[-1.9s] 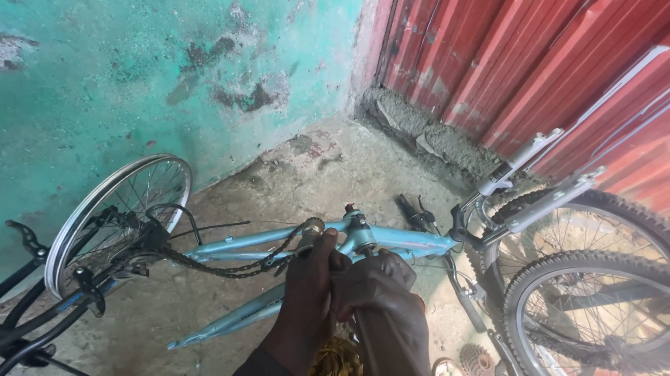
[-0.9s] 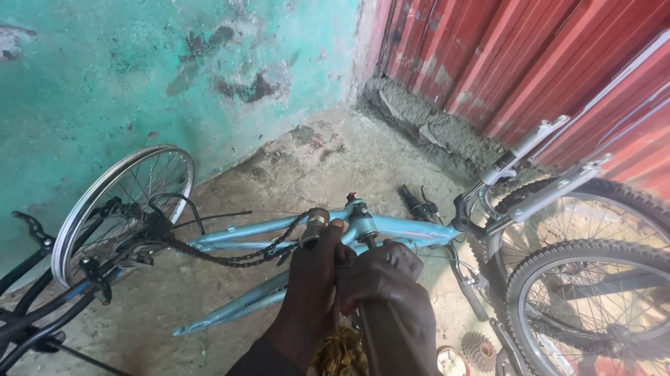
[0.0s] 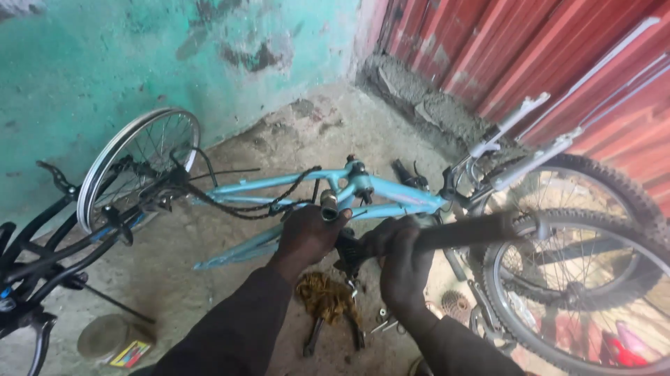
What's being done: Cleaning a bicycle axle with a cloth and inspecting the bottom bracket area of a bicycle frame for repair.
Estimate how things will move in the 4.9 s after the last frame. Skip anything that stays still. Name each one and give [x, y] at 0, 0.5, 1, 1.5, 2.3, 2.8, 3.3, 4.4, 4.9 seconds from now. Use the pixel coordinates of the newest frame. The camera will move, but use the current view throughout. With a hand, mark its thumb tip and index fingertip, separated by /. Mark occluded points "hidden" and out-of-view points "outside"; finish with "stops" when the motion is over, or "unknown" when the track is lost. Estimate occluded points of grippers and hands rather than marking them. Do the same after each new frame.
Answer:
L-shaped socket wrench: [329, 211] [326, 232] [327, 210] [330, 195] [320, 220] [320, 219] [351, 250] [353, 250] [352, 241]
long dark metal pipe: [445, 235] [350, 298] [304, 329] stops
dirty yellow cloth: [325, 297] [325, 297] [322, 298] [340, 294] [359, 242] [317, 277] stops
left hand: [342, 214]/[332, 233] [342, 231]/[328, 241] [347, 217]/[332, 223] [349, 202]/[352, 213] [348, 232]/[340, 239] [343, 217]/[343, 224] [345, 256]/[343, 228] [306, 188]/[302, 201] [307, 193]/[303, 206]
right hand: [412, 226]/[382, 249] [359, 324]/[356, 327] [331, 309]/[339, 299] [355, 252]/[348, 260] [412, 196]/[411, 205] [348, 283]/[358, 228] [367, 244]/[353, 256] [389, 215]/[387, 238] [380, 207]/[381, 229]

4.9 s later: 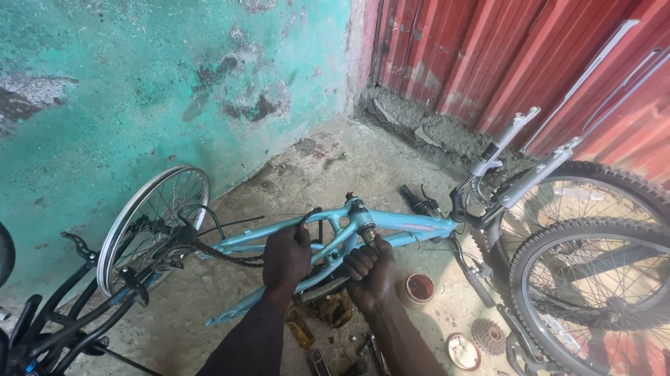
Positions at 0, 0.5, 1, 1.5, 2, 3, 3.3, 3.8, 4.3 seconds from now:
L-shaped socket wrench: [354, 274] [354, 273] [370, 250] [382, 262] [351, 271] [348, 269] [347, 272] [347, 276] [380, 252]
left hand: [304, 229]/[302, 243] [302, 229]/[303, 244] [311, 233]/[307, 244] [307, 230]/[303, 245] [305, 229]/[305, 245] [306, 229]/[305, 247] [308, 231]/[306, 250] [318, 235]/[310, 251] [308, 232]/[304, 244]
right hand: [379, 235]/[382, 258] [380, 233]/[381, 255] [371, 231]/[369, 259] [373, 254]/[372, 272] [378, 233]/[378, 261] [381, 231]/[381, 252] [381, 232]/[381, 253] [377, 231]/[377, 260] [367, 253]/[383, 265]

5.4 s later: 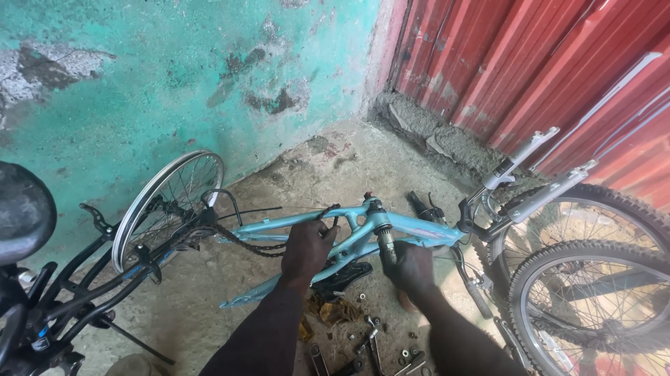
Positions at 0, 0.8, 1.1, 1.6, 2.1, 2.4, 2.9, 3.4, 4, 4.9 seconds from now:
L-shaped socket wrench: [388, 253] [363, 271] [389, 243] [374, 275] [361, 268] [361, 265] [395, 247] [365, 269] [389, 245] [368, 262]
right hand: [380, 247]/[391, 261] [395, 230]/[394, 252] [382, 232]/[387, 259] [394, 235]/[393, 259] [396, 232]/[394, 250] [397, 231]/[396, 246] [383, 242]/[396, 252] [398, 229]/[393, 247] [371, 237]/[391, 251] [394, 229]/[386, 248]

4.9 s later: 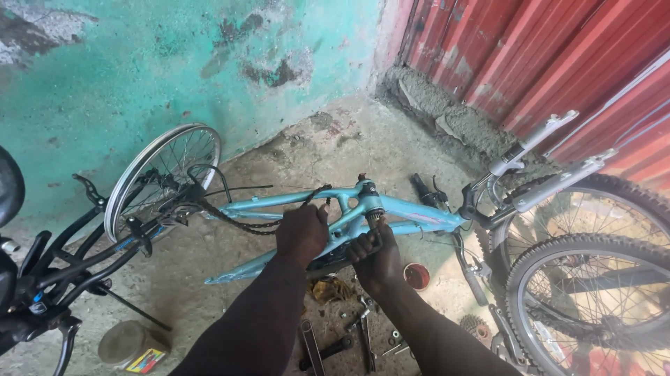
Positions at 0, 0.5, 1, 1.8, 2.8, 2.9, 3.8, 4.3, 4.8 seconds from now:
L-shaped socket wrench: [356, 251] [365, 251] [382, 270] [359, 272] [379, 229] [381, 232] [363, 248] [377, 231] [386, 245]
left hand: [324, 210]/[314, 225] [332, 228]/[321, 236] [193, 163]/[189, 165] [340, 225]/[333, 234] [337, 229]/[332, 228] [336, 230]/[331, 230] [339, 227]/[335, 227] [339, 220]/[333, 228] [333, 240]/[317, 227]
right hand: [385, 218]/[376, 238] [388, 220]/[380, 240] [401, 220]/[391, 241] [393, 236]/[383, 250] [368, 224]/[379, 241] [365, 231]/[385, 241] [389, 217]/[379, 234] [368, 219]/[373, 241] [382, 224]/[375, 240]

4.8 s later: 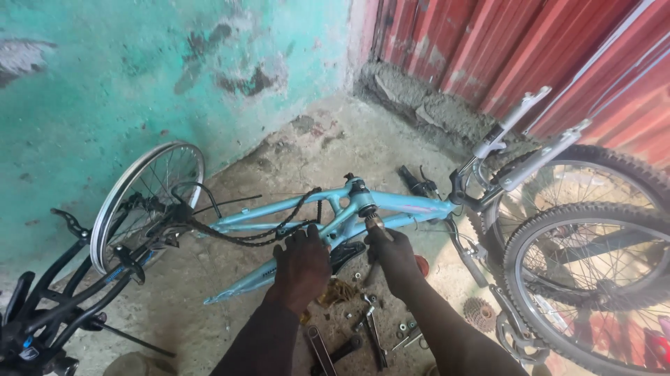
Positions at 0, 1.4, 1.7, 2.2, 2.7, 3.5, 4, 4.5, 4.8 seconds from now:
L-shaped socket wrench: [379, 240] [367, 238] [341, 214] [308, 196] [311, 193] [318, 196] [320, 197] stops
left hand: [325, 243]/[308, 232] [361, 287]/[335, 232] [351, 226]/[345, 236] [321, 200]/[310, 205] [322, 198]/[318, 208] [329, 201]/[317, 200] [328, 197]/[316, 196] [330, 199]/[319, 198] [333, 200]/[321, 199]
right hand: [372, 220]/[367, 237] [383, 206]/[356, 222] [406, 188]/[384, 208] [356, 206]/[379, 204] [368, 202]/[363, 210] [368, 198]/[360, 208] [370, 201]/[372, 207] [360, 200]/[375, 206] [362, 203]/[377, 207]

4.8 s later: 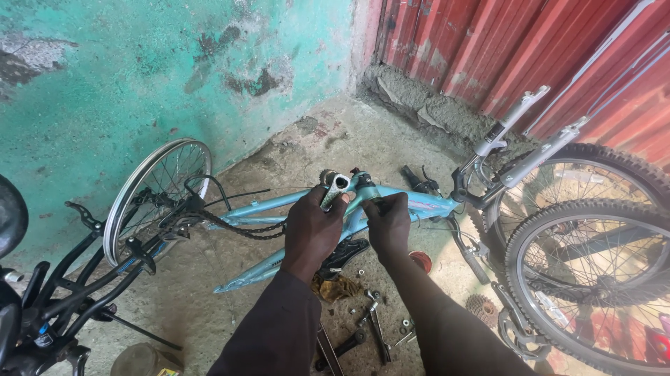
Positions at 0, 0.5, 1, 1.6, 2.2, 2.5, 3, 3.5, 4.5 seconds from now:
L-shaped socket wrench: [334, 192] [335, 193] [335, 192] [339, 193] [333, 210] [329, 211] [329, 189] [291, 183] hidden
left hand: [342, 194]/[330, 194] [342, 194]/[332, 194] [345, 194]/[333, 195] [347, 196]/[338, 198] [326, 224]/[326, 212] [316, 223]/[320, 207] [324, 199]/[323, 191] [305, 181]/[304, 189] [347, 270]/[339, 279]
right hand: [369, 199]/[384, 204] [379, 197]/[371, 206] [374, 198]/[381, 203] [380, 191]/[366, 205] [377, 193]/[371, 205] [371, 197]/[382, 205] [369, 197]/[370, 209] [385, 199]/[376, 206] [366, 202]/[372, 207]

